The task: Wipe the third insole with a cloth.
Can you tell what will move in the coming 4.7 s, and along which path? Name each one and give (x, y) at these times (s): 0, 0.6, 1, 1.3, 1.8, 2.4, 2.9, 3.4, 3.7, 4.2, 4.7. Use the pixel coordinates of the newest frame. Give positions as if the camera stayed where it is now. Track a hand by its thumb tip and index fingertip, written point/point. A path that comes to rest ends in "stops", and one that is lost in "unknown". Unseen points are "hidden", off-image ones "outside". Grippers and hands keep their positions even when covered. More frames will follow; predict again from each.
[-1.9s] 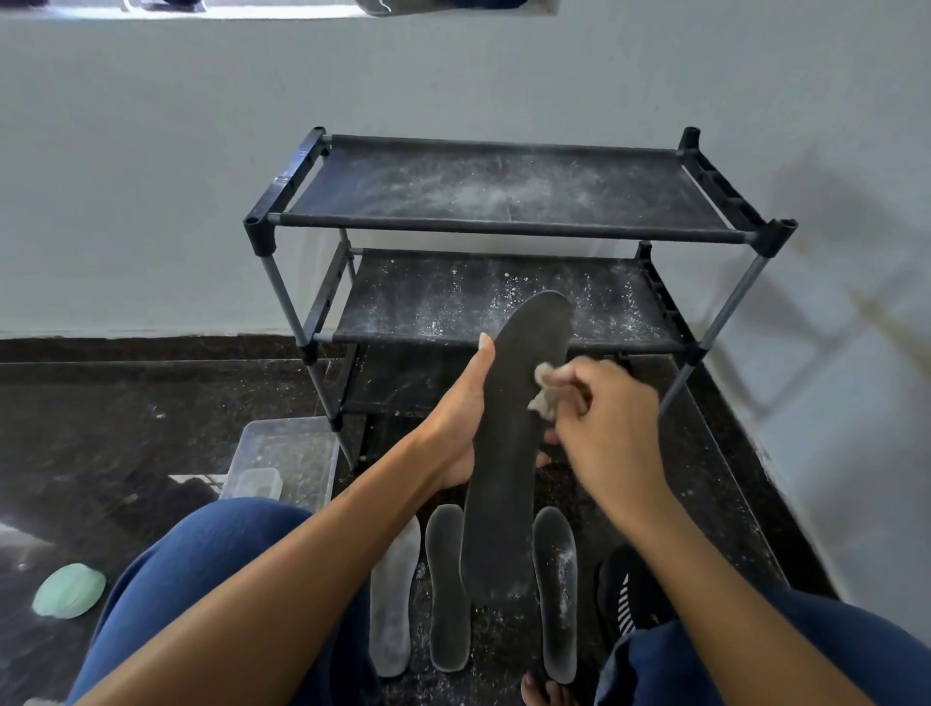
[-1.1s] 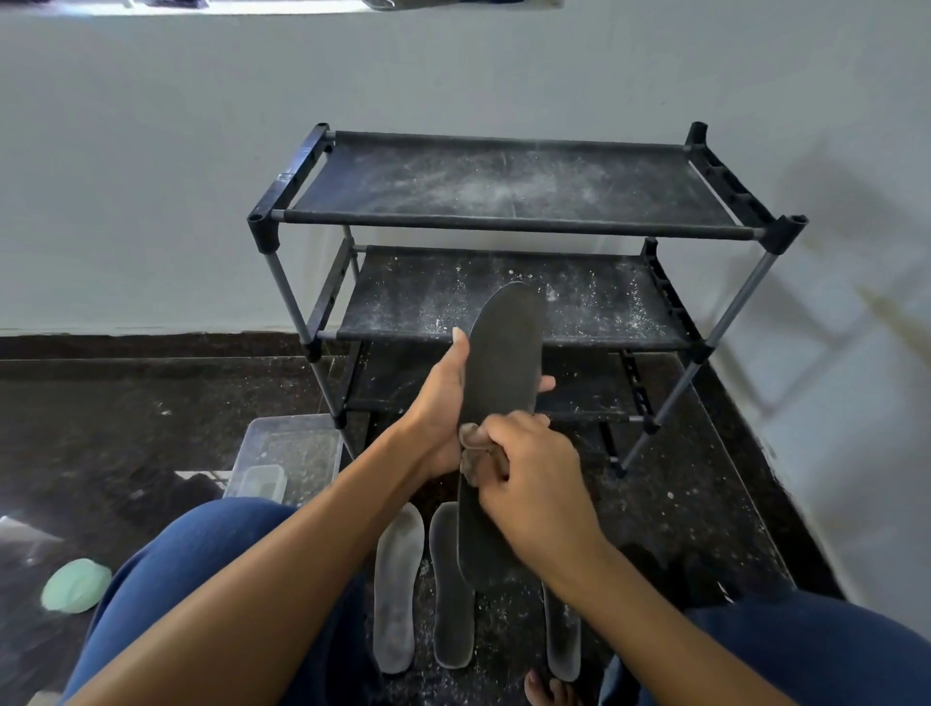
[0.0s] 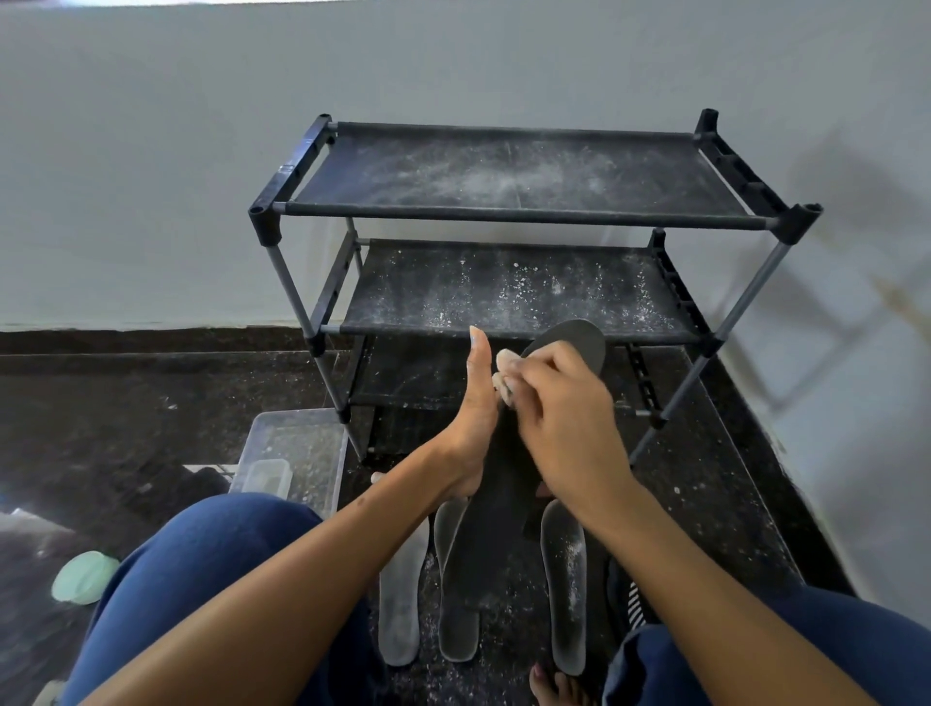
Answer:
dark grey insole: (508, 469) (497, 438) (489, 377) (513, 348) (491, 320) (466, 317) (479, 271) (463, 304) (482, 342) (488, 464) (504, 565)
small beige cloth: (505, 378) (519, 411) (503, 408) (518, 371) (503, 380) (480, 407) (501, 398) (462, 441) (535, 502) (516, 539) (520, 610)
left hand: (487, 330)/(580, 398) (492, 343)/(528, 372) (477, 321)/(522, 352) (518, 364)/(548, 384) (496, 352)/(541, 354) (479, 332)/(508, 347) (487, 334)/(514, 336) (472, 348)/(493, 350) (478, 391)/(498, 396) (497, 497)/(508, 513) (486, 588)/(498, 580)
right hand: (509, 368)/(505, 362) (525, 395)/(522, 396) (506, 401)/(502, 398) (523, 369)/(523, 369) (518, 381)/(517, 369) (492, 426)/(487, 426) (517, 413)/(511, 406) (462, 455)/(468, 473) (540, 485)/(529, 473) (511, 534)/(509, 529) (522, 596)/(532, 589)

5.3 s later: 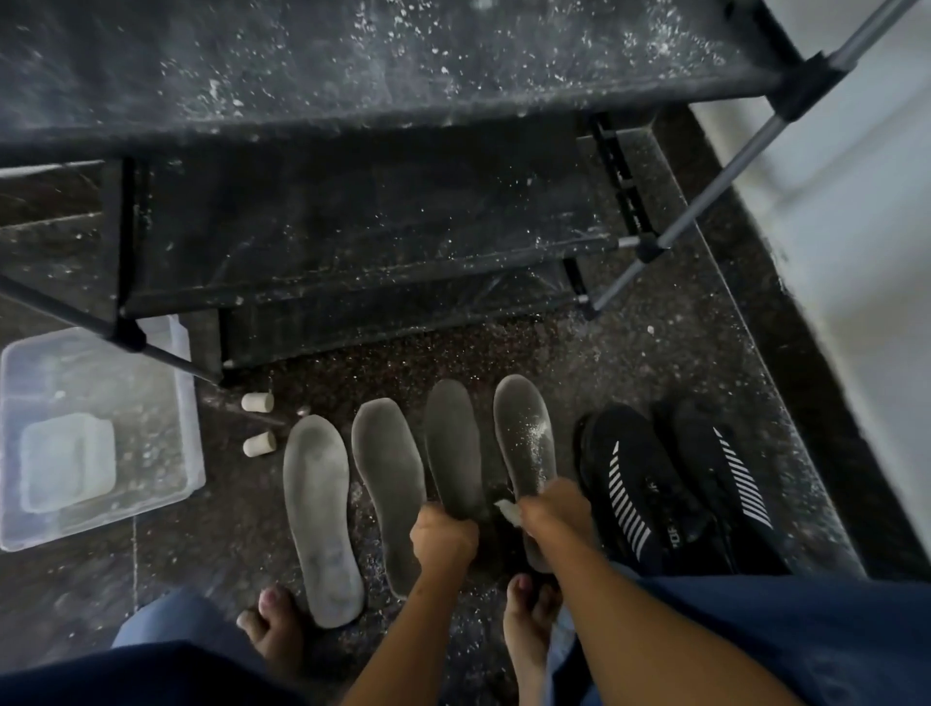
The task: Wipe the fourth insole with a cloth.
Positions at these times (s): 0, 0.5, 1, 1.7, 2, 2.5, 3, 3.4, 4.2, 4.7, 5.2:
grey insole with pale edges: (531, 463) (527, 456) (514, 438) (482, 336) (444, 377) (382, 518) (489, 588) outside outside outside outside
small beige cloth: (509, 511) (520, 484) (516, 472) (554, 419) (602, 496) (563, 702) hidden hidden hidden hidden hidden
left hand: (463, 523)/(454, 520) (503, 495)/(514, 493) (502, 466)/(512, 469) (449, 393)/(442, 416) unknown
right hand: (517, 499)/(537, 498) (534, 484)/(546, 480) (531, 463)/(529, 468) (590, 426)/(562, 405) (656, 556)/(563, 502) (590, 705)/outside unknown

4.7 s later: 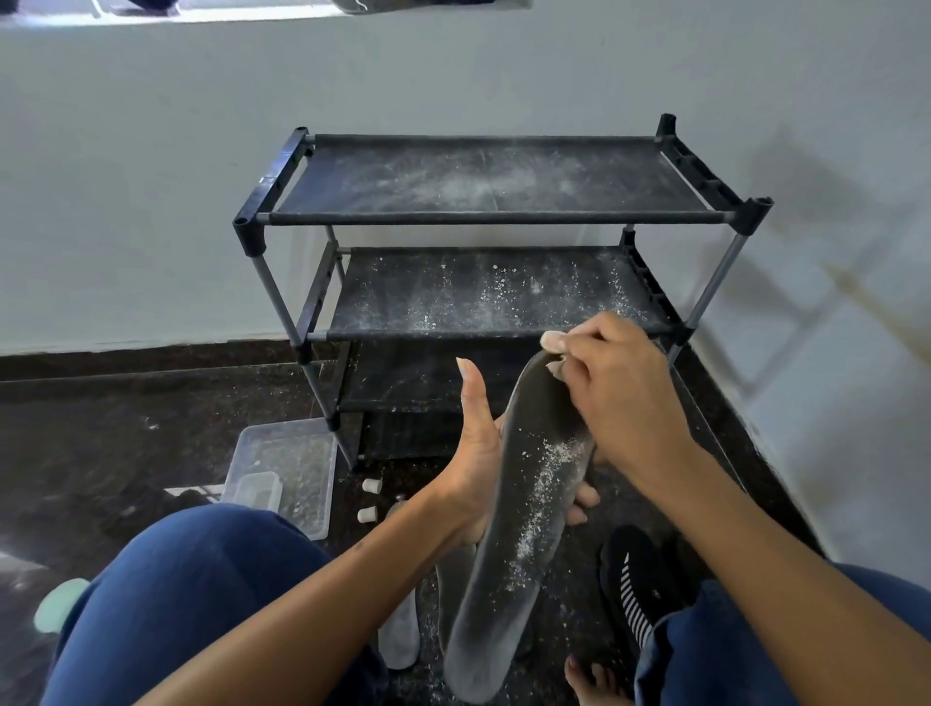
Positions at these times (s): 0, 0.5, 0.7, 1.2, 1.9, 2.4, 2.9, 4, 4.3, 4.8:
grey insole with pale edges: (527, 518) (517, 521) (517, 518) (522, 518) (511, 512) (516, 528) (486, 531) (509, 520) (500, 527) (490, 531)
small beige cloth: (554, 349) (532, 366) (532, 365) (559, 351) (511, 378) (553, 357) (465, 448) (524, 386) (505, 476) (492, 451)
left hand: (469, 367)/(599, 421) (460, 367)/(597, 418) (461, 365)/(595, 416) (465, 367)/(592, 414) (466, 364)/(576, 403) (470, 384)/(587, 422) (410, 347)/(534, 415) (465, 368)/(578, 423) (460, 371)/(554, 423) (451, 375)/(541, 418)
right hand: (556, 359)/(551, 343) (541, 378)/(532, 357) (542, 378)/(528, 358) (562, 359)/(555, 339) (511, 389)/(509, 374) (550, 359)/(551, 349) (466, 460)/(459, 475) (533, 393)/(520, 385) (520, 477)/(517, 486) (506, 469)/(494, 464)

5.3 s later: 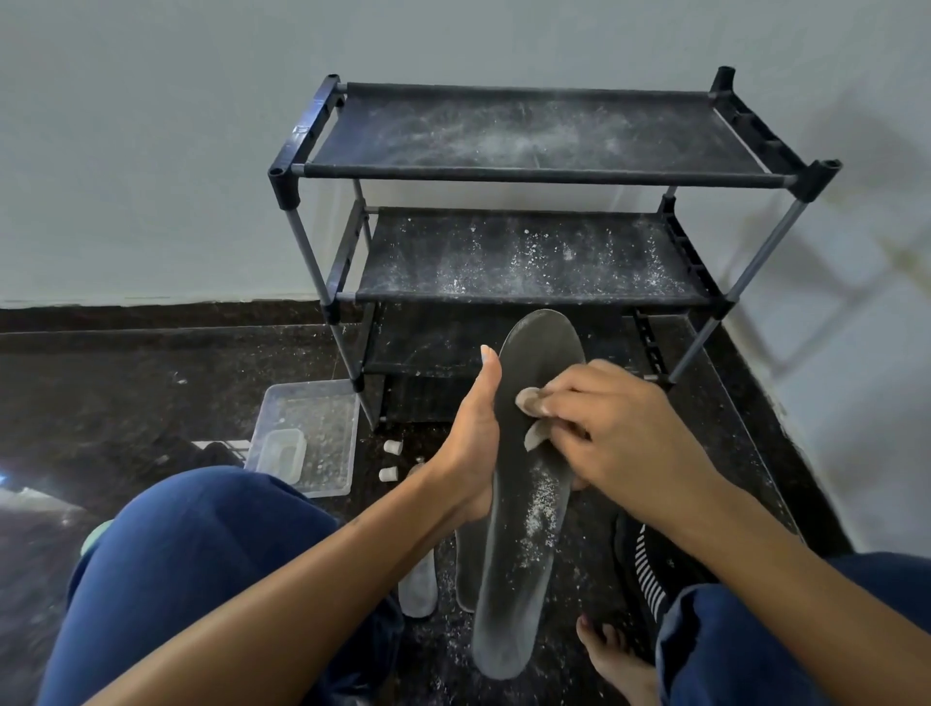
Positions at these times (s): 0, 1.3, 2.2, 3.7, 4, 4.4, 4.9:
grey insole with pale edges: (527, 492) (525, 483) (535, 445) (527, 400) (537, 391) (533, 441) (529, 451)
small beige cloth: (534, 413) (566, 369) (548, 391) (487, 438) (499, 424) (522, 382) (514, 375)
left hand: (492, 345)/(579, 391) (512, 344)/(582, 388) (515, 334)/(595, 388) (472, 323)/(567, 374) (491, 329)/(580, 382) (491, 336)/(575, 390) (491, 339)/(579, 398)
right hand: (546, 413)/(531, 415) (580, 367)/(590, 380) (547, 391)/(566, 403) (499, 446)/(506, 456) (503, 436)/(508, 444) (529, 370)/(516, 363) (517, 386)/(518, 374)

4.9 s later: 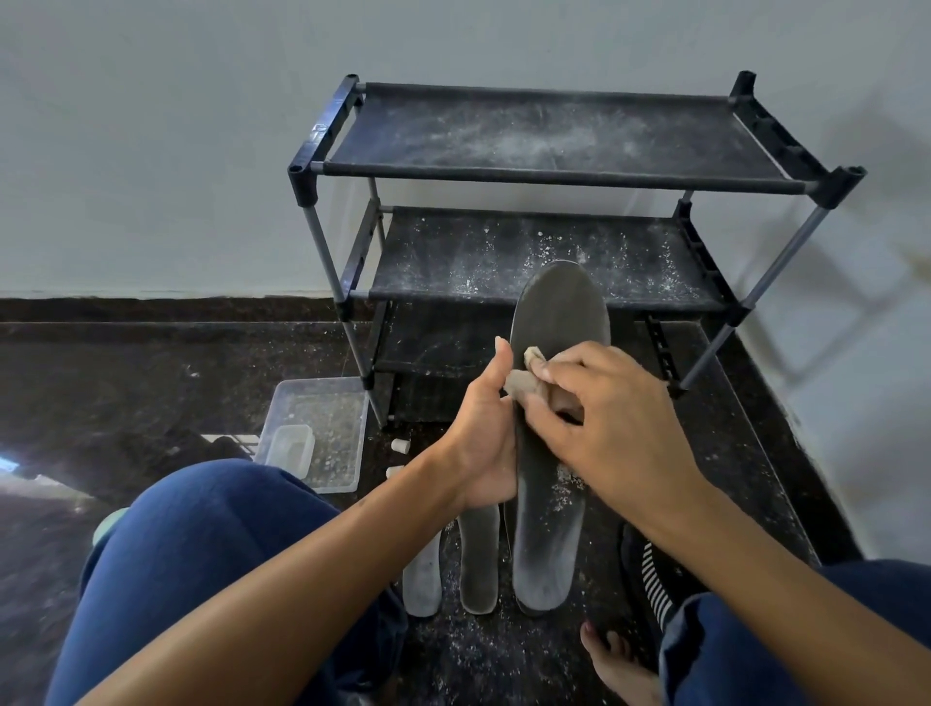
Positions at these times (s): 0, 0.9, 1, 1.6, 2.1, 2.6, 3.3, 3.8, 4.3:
grey insole with pale edges: (541, 453) (539, 385) (530, 386) (523, 376) (519, 373) (522, 381) (525, 335) (498, 325) (471, 317)
small beige cloth: (528, 376) (500, 434) (496, 444) (493, 482) (512, 455) (517, 484) (532, 415) (509, 432) (491, 443)
left hand: (505, 340)/(593, 401) (485, 314)/(576, 362) (475, 315)/(566, 355) (467, 309)/(561, 347) (463, 306)/(558, 346) (468, 309)/(562, 355) (475, 310)/(568, 361) (450, 302)/(545, 345) (425, 297)/(530, 323)
right hand: (531, 387)/(532, 375) (511, 447)/(504, 456) (506, 463)/(497, 469) (498, 488)/(482, 497) (532, 468)/(514, 473) (530, 482)/(517, 490) (546, 436)/(533, 432) (515, 447)/(505, 443) (489, 457)/(488, 461)

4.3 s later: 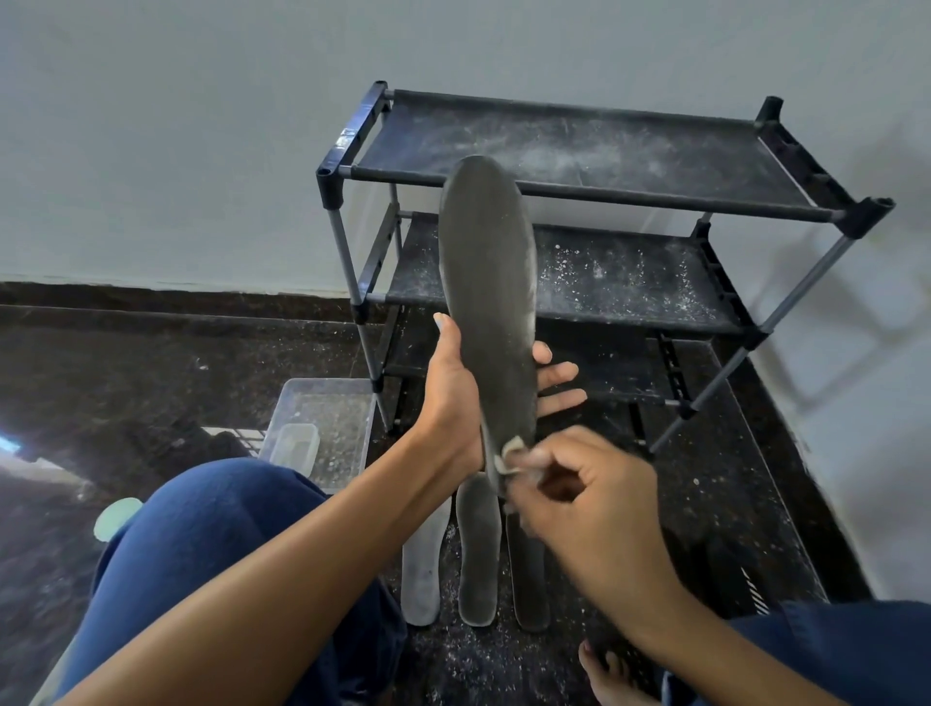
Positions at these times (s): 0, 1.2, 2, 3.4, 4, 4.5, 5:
grey insole with pale edges: (495, 329) (523, 349) (539, 356) (494, 297) (493, 311) (494, 322) (543, 377)
small beige cloth: (511, 457) (535, 429) (505, 479) (519, 448) (523, 456) (520, 465) (578, 391)
left hand: (449, 306)/(553, 338) (475, 323)/(579, 382) (500, 328)/(577, 367) (461, 297)/(556, 332) (459, 307)/(550, 337) (464, 310)/(550, 343) (560, 408)/(584, 397)
right hand: (507, 472)/(507, 475) (534, 424)/(530, 423) (509, 479)/(498, 472) (515, 440)/(516, 448) (518, 446)/(519, 456) (510, 459)/(513, 474) (580, 403)/(570, 373)

